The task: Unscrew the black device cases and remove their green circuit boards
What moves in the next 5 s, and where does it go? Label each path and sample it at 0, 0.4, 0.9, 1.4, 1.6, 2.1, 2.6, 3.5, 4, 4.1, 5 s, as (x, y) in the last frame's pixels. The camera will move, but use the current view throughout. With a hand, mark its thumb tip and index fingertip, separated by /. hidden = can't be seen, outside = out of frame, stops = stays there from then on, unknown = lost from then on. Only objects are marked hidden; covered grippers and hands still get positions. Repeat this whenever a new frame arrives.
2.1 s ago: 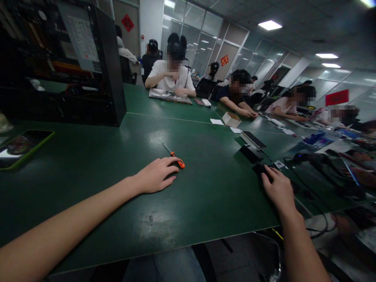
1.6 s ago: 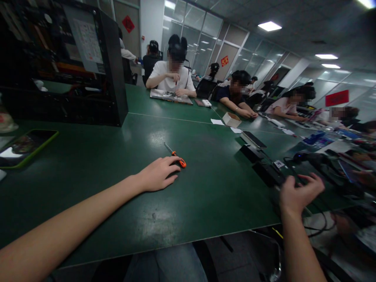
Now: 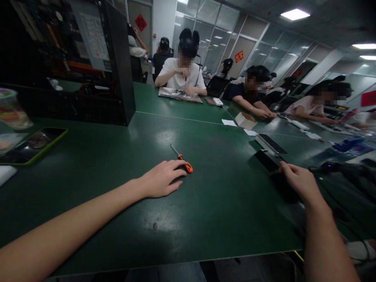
orange and black screwdriver: (183, 161) (183, 161) (183, 161) (183, 161) (183, 161) (184, 159) (198, 158) (221, 168) (218, 168) (217, 167) (190, 151)
black device case with green circuit board: (266, 161) (266, 161) (249, 154) (212, 158) (198, 160) (182, 177) (177, 178) (178, 172) (178, 171) (178, 172) (177, 174)
left hand: (181, 183)/(186, 178) (181, 183)/(190, 174) (180, 183)/(191, 171) (180, 185)/(191, 171) (183, 190)/(186, 152) (183, 176)/(186, 170) (182, 170)/(181, 157) (186, 187)/(184, 157) stops
right hand: (280, 164)/(279, 173) (270, 150)/(275, 155) (244, 153)/(251, 148) (210, 161)/(212, 155) (196, 164)/(198, 158) (191, 166)/(186, 164) (197, 160)/(199, 157) (231, 168)/(234, 156) (223, 169)/(226, 157) (223, 166)/(222, 155) (183, 154)/(181, 158)

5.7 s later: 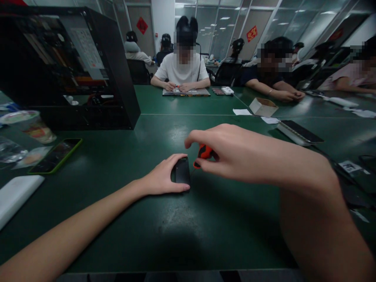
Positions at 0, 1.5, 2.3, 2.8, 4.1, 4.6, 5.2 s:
orange and black screwdriver: (203, 154) (190, 144) (186, 150) (188, 151) (213, 176) (204, 181) (195, 173)
black device case with green circuit board: (182, 172) (181, 173) (181, 174) (181, 174) (177, 178) (178, 181) (172, 164)
left hand: (189, 189)/(188, 156) (185, 190)/(185, 157) (185, 190)/(186, 159) (185, 191)/(187, 158) (184, 187)/(185, 174) (184, 196)/(185, 175) (183, 172)/(176, 160)
right hand: (196, 163)/(191, 157) (182, 144)/(179, 135) (185, 153)/(172, 149) (184, 155)/(175, 151) (218, 178)/(222, 185) (208, 181)/(209, 186) (201, 174)/(200, 178)

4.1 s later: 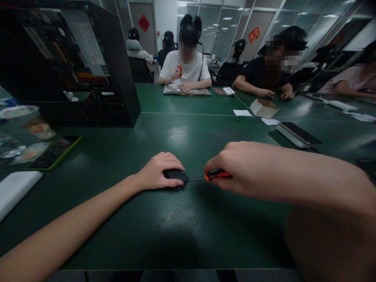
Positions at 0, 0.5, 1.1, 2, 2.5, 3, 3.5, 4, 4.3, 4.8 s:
orange and black screwdriver: (212, 175) (204, 180) (194, 172) (185, 164) (187, 163) (192, 161) (195, 162) (189, 166) (188, 165) (191, 167)
black device case with green circuit board: (176, 177) (176, 180) (171, 165) (176, 159) (180, 155) (180, 155) (180, 157) (179, 159) (179, 158) (181, 162)
left hand: (183, 185)/(184, 173) (183, 195)/(184, 174) (182, 171)/(175, 159) (178, 162)/(175, 152) (176, 157)/(175, 144) (177, 159)/(175, 148) (179, 160)/(177, 150) (179, 161)/(178, 150) (178, 160)/(177, 150) (181, 166)/(182, 154)
right hand: (218, 177)/(221, 185) (207, 180)/(208, 185) (201, 173)/(200, 177) (186, 171)/(184, 166) (189, 168)/(186, 163) (194, 168)/(194, 167) (200, 168)/(200, 168) (192, 170)/(192, 169) (191, 170)/(190, 170) (193, 172)/(193, 171)

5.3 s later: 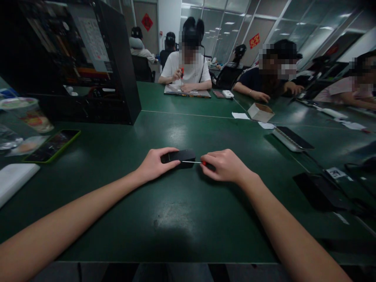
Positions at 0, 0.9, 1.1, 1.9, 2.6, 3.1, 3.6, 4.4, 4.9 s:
orange and black screwdriver: (201, 163) (187, 154) (187, 154) (187, 154) (187, 154) (170, 182) stops
black device case with green circuit board: (179, 159) (179, 176) (177, 178) (282, 148) (293, 157) stops
flat black case cover: hidden (174, 157) (175, 160) (177, 163) (183, 167) (210, 160) (244, 155) (290, 149) (283, 148)
left hand: (179, 162)/(179, 152) (170, 151)/(171, 154) (171, 154)/(171, 154) (176, 158)/(176, 158) (179, 158)/(181, 159) (183, 170)/(186, 162) (181, 168)/(184, 168) (181, 168)/(182, 171) (181, 168)/(182, 172)
right hand: (202, 165)/(202, 165) (187, 171)/(183, 159) (178, 190)/(172, 168) (275, 148)/(283, 150) (191, 157)/(186, 159) (211, 158)/(208, 152) unknown

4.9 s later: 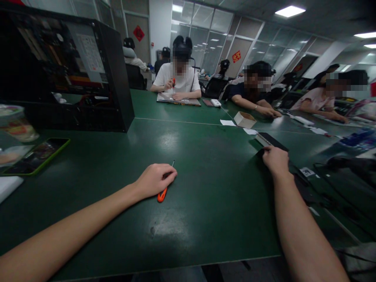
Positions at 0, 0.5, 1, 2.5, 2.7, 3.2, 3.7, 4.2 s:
orange and black screwdriver: (164, 188) (164, 188) (164, 189) (179, 157) (195, 146) (212, 158) (212, 160) (206, 156)
black device case: (303, 190) (303, 190) (289, 189) (174, 174) (173, 172) (176, 174) (179, 177) (179, 177)
flat black case cover: (264, 152) (269, 155) (275, 159) stops
left hand: (176, 174)/(177, 178) (177, 175)/(177, 179) (175, 184)/(177, 184) (165, 159)/(166, 150) (173, 170)/(172, 155) (176, 177)/(173, 165) (180, 182)/(179, 171) (180, 183)/(179, 171)

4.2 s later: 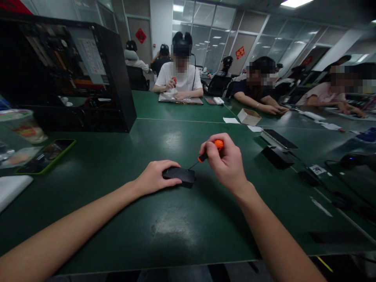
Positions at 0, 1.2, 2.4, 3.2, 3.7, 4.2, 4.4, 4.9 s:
orange and black screwdriver: (206, 154) (195, 149) (182, 157) (178, 160) (185, 158) (222, 162) (218, 161) (216, 160)
left hand: (182, 182)/(181, 170) (180, 180)/(182, 169) (179, 183)/(181, 171) (179, 183)/(180, 171) (180, 183)/(181, 172) (180, 183)/(185, 168) (187, 184)/(188, 169) (190, 188)/(189, 174)
right hand: (207, 145)/(206, 147) (191, 150)/(188, 152) (182, 159)/(173, 163) (177, 165)/(172, 168) (183, 161)/(187, 165) (221, 160)/(217, 164) (217, 163)/(214, 166) (215, 161)/(213, 163)

